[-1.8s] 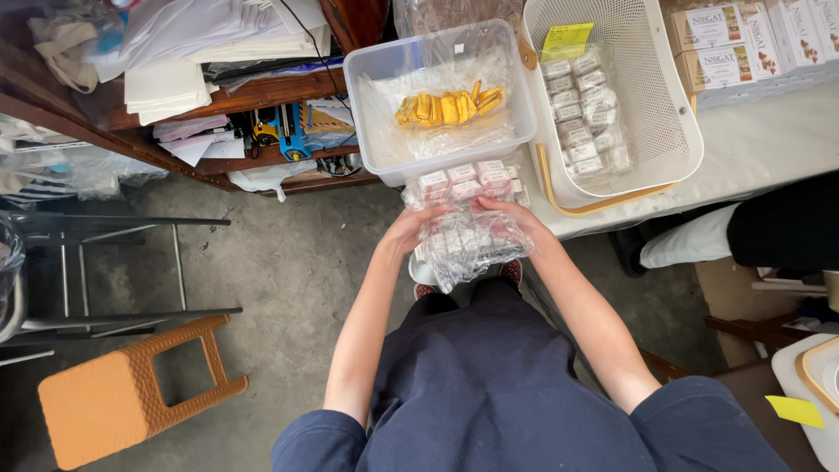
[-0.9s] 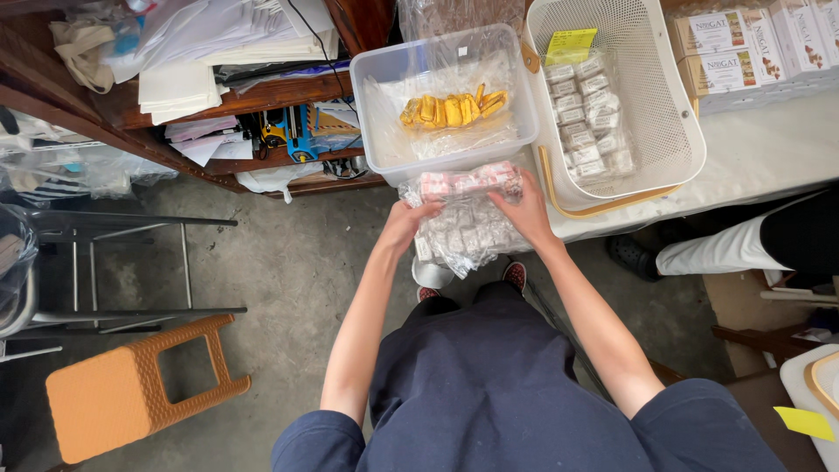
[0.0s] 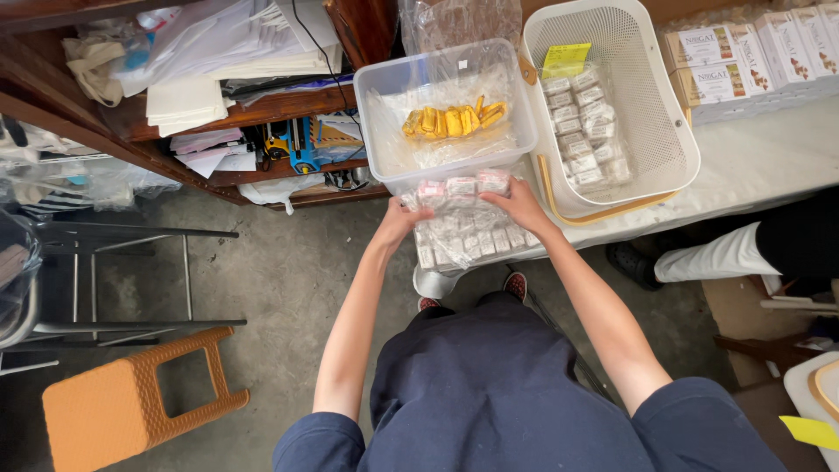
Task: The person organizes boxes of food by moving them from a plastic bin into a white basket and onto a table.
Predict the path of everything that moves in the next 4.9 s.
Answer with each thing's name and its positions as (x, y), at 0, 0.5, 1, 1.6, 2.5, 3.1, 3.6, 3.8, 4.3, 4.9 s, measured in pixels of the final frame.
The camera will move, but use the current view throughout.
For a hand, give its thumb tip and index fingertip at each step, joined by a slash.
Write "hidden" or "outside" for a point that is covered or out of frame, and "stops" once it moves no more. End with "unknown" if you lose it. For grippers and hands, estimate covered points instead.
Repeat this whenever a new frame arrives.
clear bag of pink nougat pieces: (458, 197) (469, 191) (471, 210) (463, 207) (467, 208) (462, 202) (458, 205) (456, 202) (462, 209) (463, 206)
left hand: (433, 212)/(406, 201) (434, 205)/(395, 193) (433, 235)/(422, 212) (425, 216)/(424, 197) (420, 199)/(423, 210) (403, 188)/(402, 200) (410, 214)/(390, 189) (417, 222)/(397, 191) (423, 196)/(436, 207) (435, 214)/(430, 200)
right hand: (479, 197)/(495, 190) (516, 174)/(517, 183) (527, 207)/(525, 185) (507, 221)/(504, 174) (504, 181)/(517, 212) (502, 217)/(508, 175) (492, 212)/(495, 193) (491, 216)/(494, 186) (499, 214)/(504, 181) (501, 206)/(495, 202)

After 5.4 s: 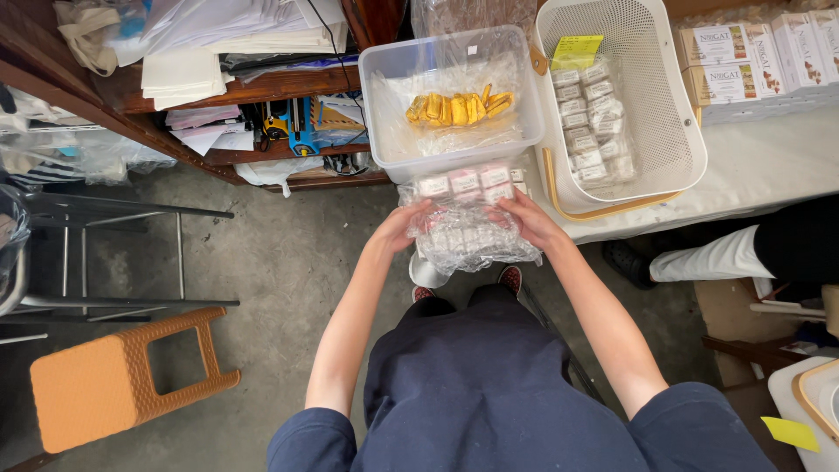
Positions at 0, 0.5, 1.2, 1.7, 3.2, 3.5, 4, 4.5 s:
clear bag of pink nougat pieces: (464, 202) (467, 205) (466, 206) (465, 203) (466, 217) (471, 216) (483, 219) (464, 233)
left hand: (431, 202)/(433, 202) (436, 201)/(434, 199) (436, 216)/(430, 190) (434, 210)/(427, 187) (417, 226)/(433, 210) (449, 231)/(443, 201) (475, 246)/(469, 206) (629, 143)/(642, 131)
right hand: (499, 199)/(495, 185) (502, 210)/(500, 191) (505, 199)/(492, 190) (512, 195)/(494, 186) (506, 227)/(502, 221) (497, 233)/(499, 219) (514, 234)/(521, 207) (615, 146)/(636, 127)

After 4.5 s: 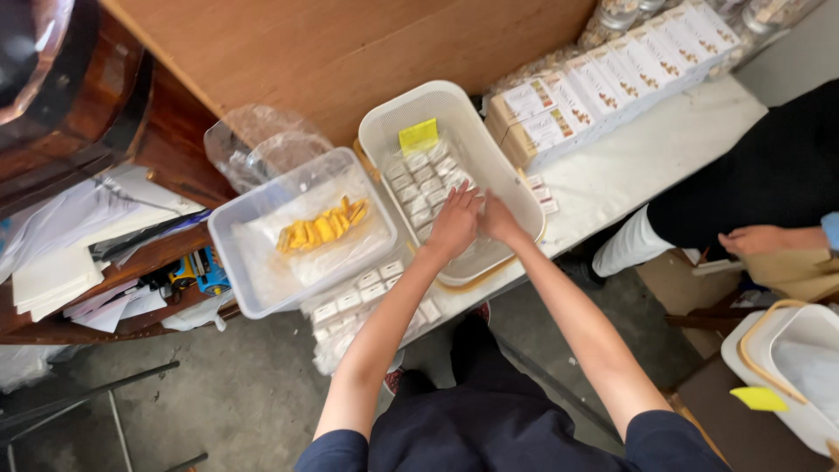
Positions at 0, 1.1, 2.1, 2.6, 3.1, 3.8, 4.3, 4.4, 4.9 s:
clear bag of white nougat pieces: (458, 184) (456, 183) (405, 228) (342, 330) (348, 324) (343, 330) stops
left hand: (475, 216)/(483, 201) (462, 195)/(458, 191) (412, 252)/(392, 227) (329, 361)/(323, 335) (343, 340)/(339, 320) (347, 339)/(339, 324) (351, 340)/(340, 326) (350, 336)/(340, 327) (349, 330)/(341, 323)
right hand: (474, 213)/(487, 189) (460, 200)/(475, 185) (434, 174)/(429, 183) (372, 301)/(376, 307) (386, 299)/(414, 283) (348, 346)/(361, 336) (347, 342)/(357, 340) stops

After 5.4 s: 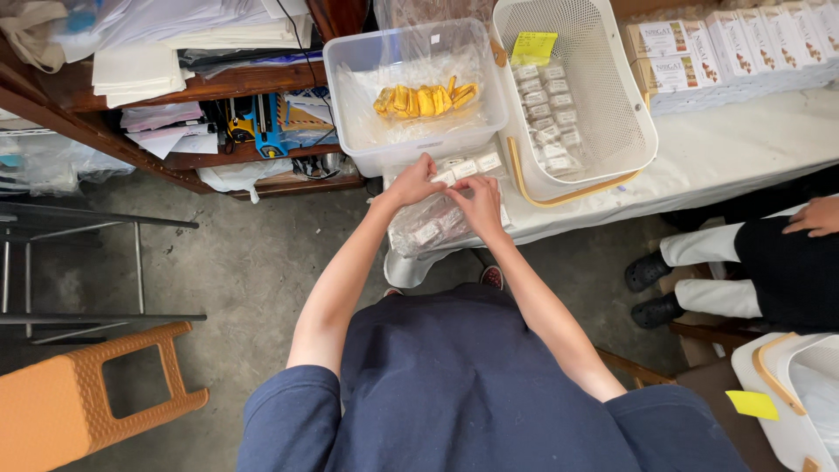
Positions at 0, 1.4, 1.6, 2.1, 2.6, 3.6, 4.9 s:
clear bag of white nougat pieces: (442, 178) (446, 166) (447, 166) (450, 166) (456, 167) (456, 169) (456, 162)
left hand: (448, 189)/(433, 174) (450, 184)/(443, 163) (450, 181)/(443, 163) (450, 177)/(440, 165) (477, 163)/(460, 174) (468, 168)/(455, 169) (469, 166)/(450, 164)
right hand: (444, 192)/(453, 191) (452, 177)/(458, 180) stops

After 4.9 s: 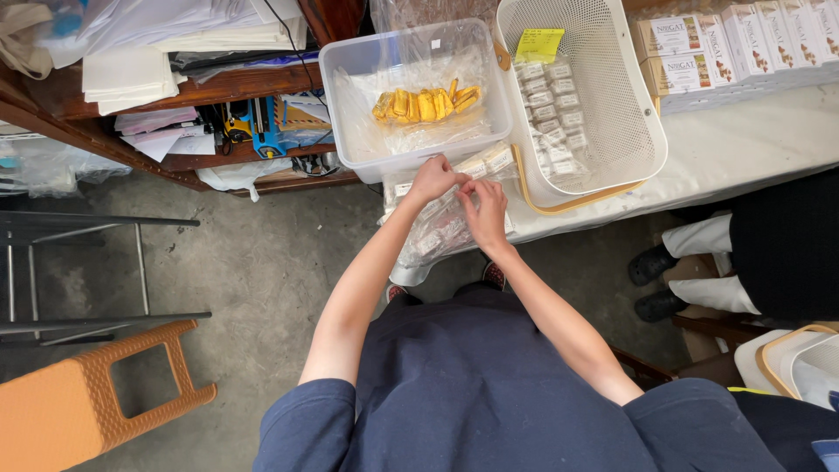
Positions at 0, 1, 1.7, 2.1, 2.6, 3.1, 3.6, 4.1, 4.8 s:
clear bag of white nougat pieces: (456, 177) (451, 192) (453, 189) (446, 189) (448, 189) (452, 192) (449, 196) stops
left hand: (470, 181)/(450, 176) (459, 176)/(450, 179) (464, 184)/(453, 182) (464, 186)/(455, 184) (471, 177)/(451, 177) (464, 200)/(447, 179) (457, 173)/(447, 180) (449, 193)/(438, 180) (465, 173)/(453, 176)
right hand: (456, 193)/(461, 194) (459, 194)/(465, 194) (451, 197)/(454, 196) (453, 196)/(456, 198) (459, 194)/(460, 193) (465, 207)/(467, 206) (470, 217)/(474, 215) (457, 223)/(457, 218) (455, 199)/(467, 203)

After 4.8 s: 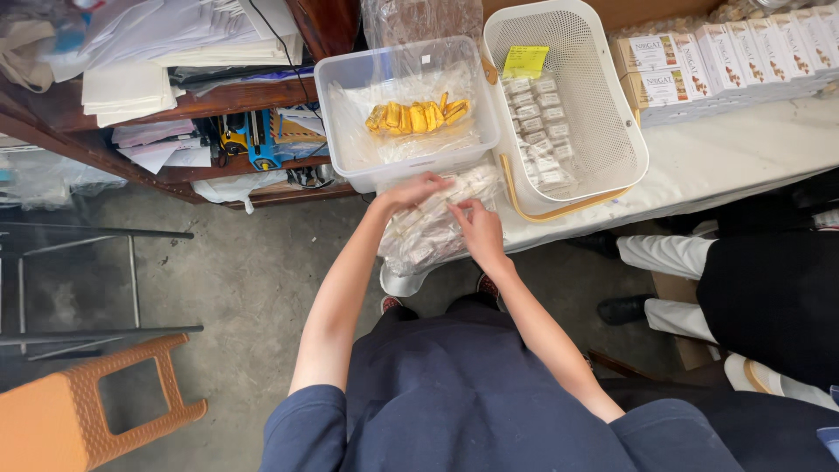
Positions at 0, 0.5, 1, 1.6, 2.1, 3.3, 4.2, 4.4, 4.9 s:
clear bag of white nougat pieces: (439, 210) (441, 204) (440, 210) (433, 212) (433, 211) (421, 219) stops
small white wrapped nougat piece: hidden hidden hidden hidden (455, 202) (500, 186) (724, 142) (700, 134) (646, 139)
left hand: (456, 182)/(445, 185) (431, 176)/(430, 180) (430, 195)/(421, 194) (438, 204)/(427, 191) (445, 229)/(440, 200) (497, 204)/(489, 173) (708, 215)/(706, 190) (714, 177)/(697, 149) (694, 184)/(675, 163)
right hand: (447, 207)/(458, 211) (452, 227)/(466, 207) (468, 227)/(463, 210) (457, 216)/(453, 200) (456, 211)/(456, 199) (496, 206)/(517, 164) (726, 154)/(744, 136) (702, 144)/(715, 124) (650, 146)/(655, 130)

